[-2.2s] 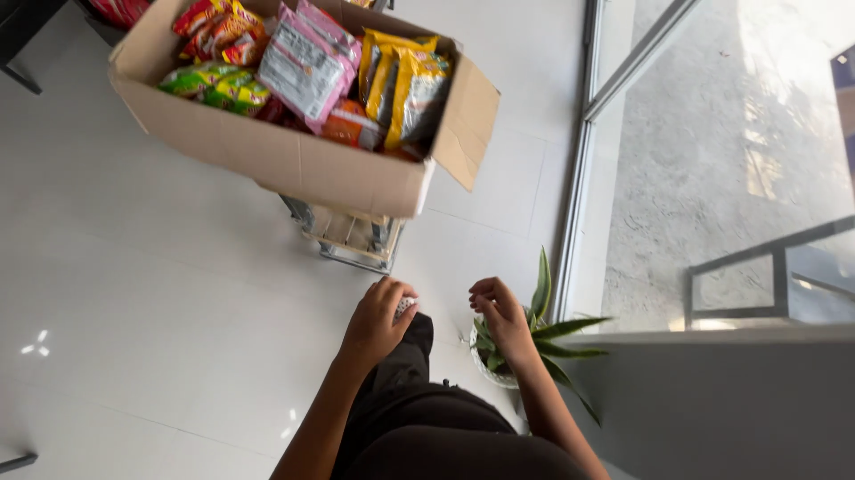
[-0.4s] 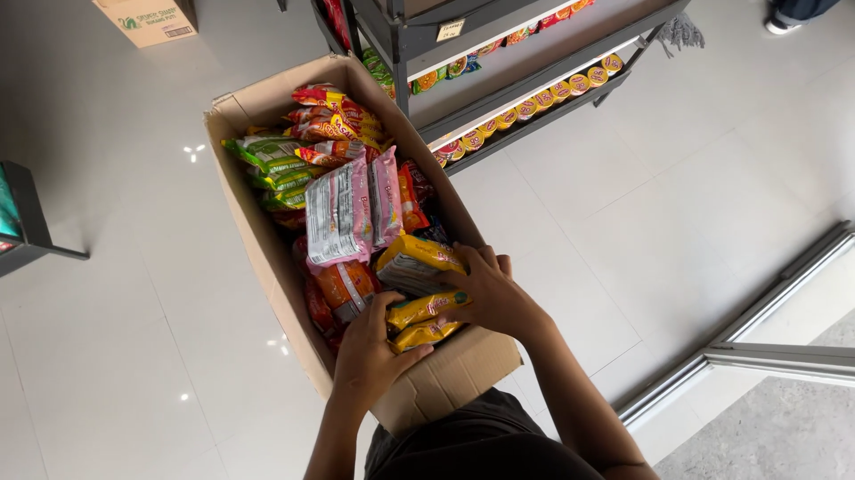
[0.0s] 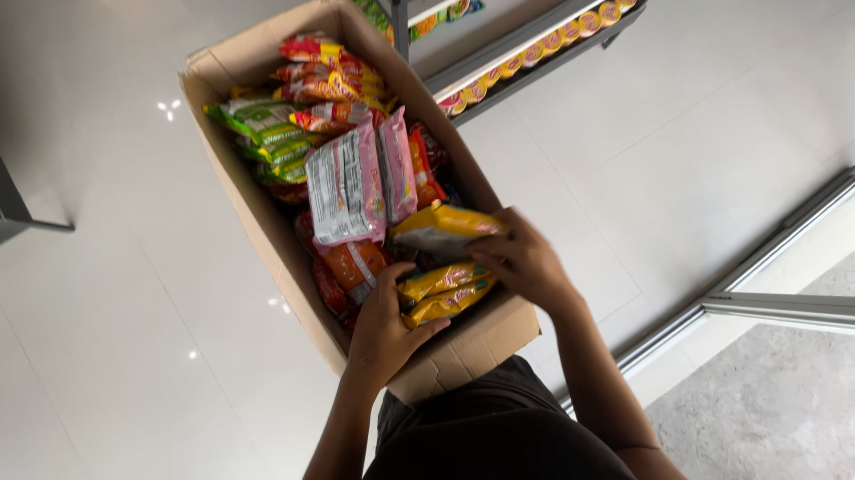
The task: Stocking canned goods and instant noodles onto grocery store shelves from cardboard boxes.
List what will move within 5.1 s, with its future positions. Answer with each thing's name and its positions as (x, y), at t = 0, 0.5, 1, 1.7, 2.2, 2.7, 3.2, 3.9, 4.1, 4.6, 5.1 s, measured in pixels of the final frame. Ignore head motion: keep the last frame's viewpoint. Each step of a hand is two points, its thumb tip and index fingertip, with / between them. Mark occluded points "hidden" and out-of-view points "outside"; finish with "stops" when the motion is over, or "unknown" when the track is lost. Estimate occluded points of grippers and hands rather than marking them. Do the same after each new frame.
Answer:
yellow Buldak noodle packet: (448, 229) (543, 193) (639, 242) (845, 147) outside outside outside outside outside outside outside
left hand: (449, 322)/(409, 266) (431, 313)/(400, 263) (631, 300)/(681, 260) (823, 130)/(809, 136) outside outside outside outside outside outside outside
right hand: (480, 260)/(474, 249) (553, 238)/(557, 221) (712, 277)/(693, 263) outside outside outside outside outside outside outside outside

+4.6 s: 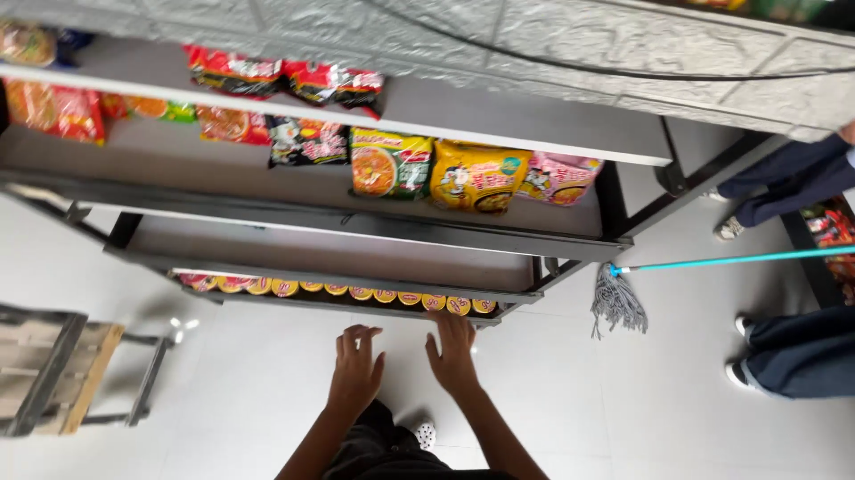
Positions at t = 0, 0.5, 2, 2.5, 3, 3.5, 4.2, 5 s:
yellow Buldak noodle packet: hidden hidden outside outside outside outside outside (445, 286)
left hand: (385, 355)/(377, 329) (183, 437)/(172, 419) outside outside outside outside outside (398, 260)/(406, 255)
right hand: (431, 343)/(428, 319) (228, 429)/(202, 408) outside outside outside outside outside (503, 314)/(499, 303)

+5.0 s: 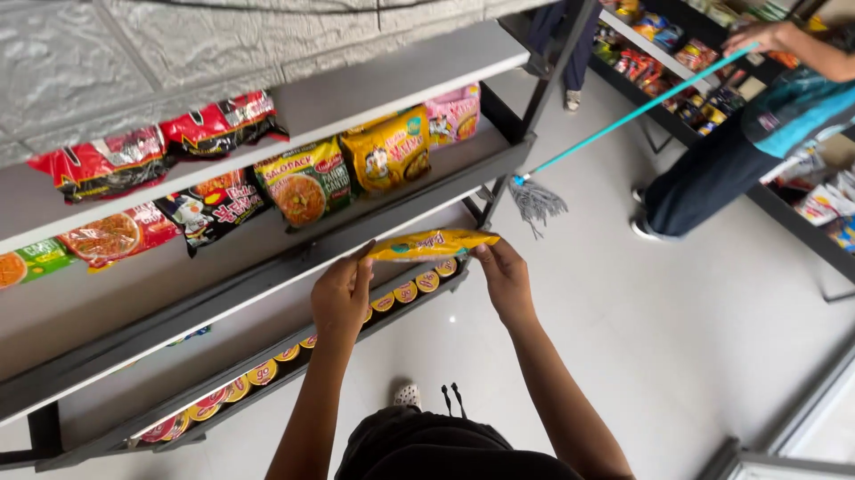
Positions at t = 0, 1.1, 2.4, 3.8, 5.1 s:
yellow Buldak noodle packet: (432, 245) (398, 154) hidden hidden hidden
left hand: (369, 259)/(371, 251) (424, 189)/(406, 163) outside unknown
right hand: (481, 244)/(471, 240) (435, 183)/(425, 165) outside outside outside

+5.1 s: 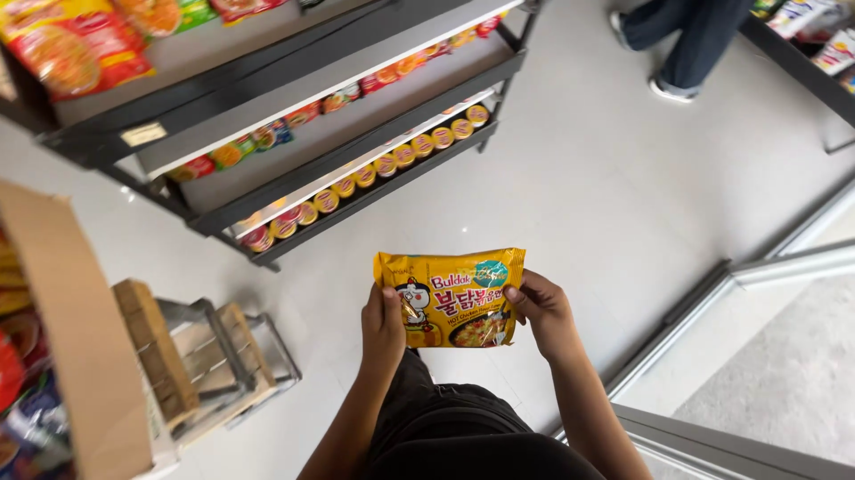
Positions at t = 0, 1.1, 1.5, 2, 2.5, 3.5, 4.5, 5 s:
yellow Buldak noodle packet: (449, 299) (530, 4) outside outside outside outside outside outside
left hand: (392, 289)/(399, 285) (515, 36)/(504, 22) outside outside outside outside outside outside
right hand: (508, 287)/(499, 288) outside outside outside outside outside outside outside

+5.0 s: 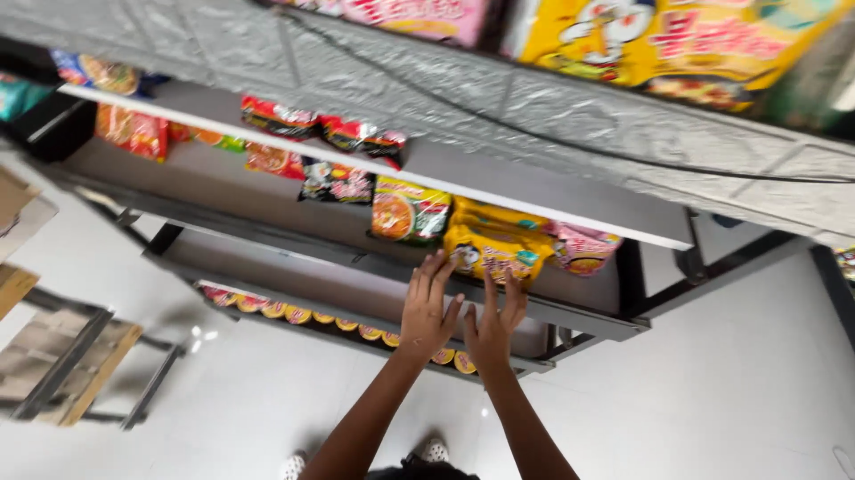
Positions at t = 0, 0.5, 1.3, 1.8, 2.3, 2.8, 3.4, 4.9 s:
pink Buldak noodle packet: hidden hidden outside outside outside outside outside (370, 452)
left hand: (460, 297)/(450, 261) (154, 406)/(120, 394) outside outside outside outside outside outside/(367, 435)
right hand: (470, 308)/(485, 275) (204, 390)/(188, 355) outside outside outside outside outside outside/(401, 477)

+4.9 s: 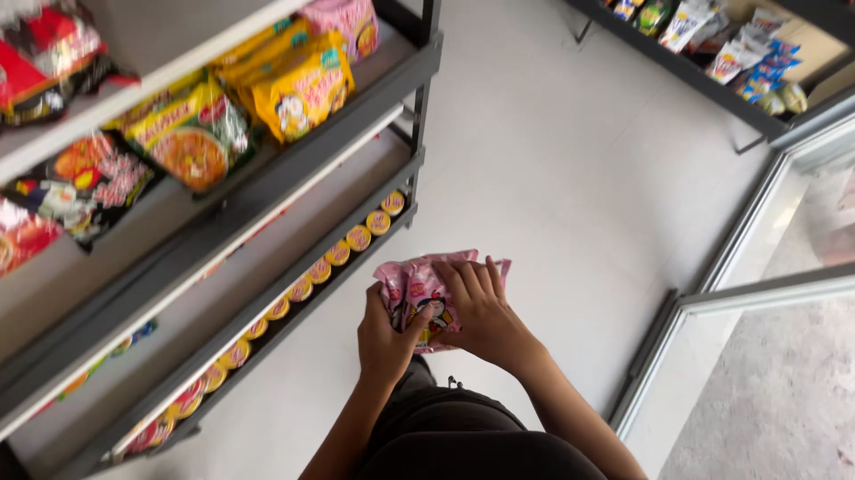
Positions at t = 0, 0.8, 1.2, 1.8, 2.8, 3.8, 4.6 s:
pink Buldak noodle packet: (454, 293) (413, 24) (378, 15) (369, 11) (369, 20) stops
pink Buldak noodle packet: (405, 293) (381, 172) (392, 172) (400, 174) (416, 131) (388, 103) (400, 131)
left hand: (431, 309)/(392, 285) (371, 159)/(345, 164) (389, 153)/(364, 174) (396, 154)/(371, 176) (405, 122)/(376, 120) (327, 77)/(333, 102) (339, 125)/(345, 140)
right hand: (431, 344)/(438, 262) (405, 59)/outside (376, 53)/outside (361, 61)/(351, 12) (429, 89)/(417, 74) (446, 54)/(433, 56) (441, 55)/(431, 61)

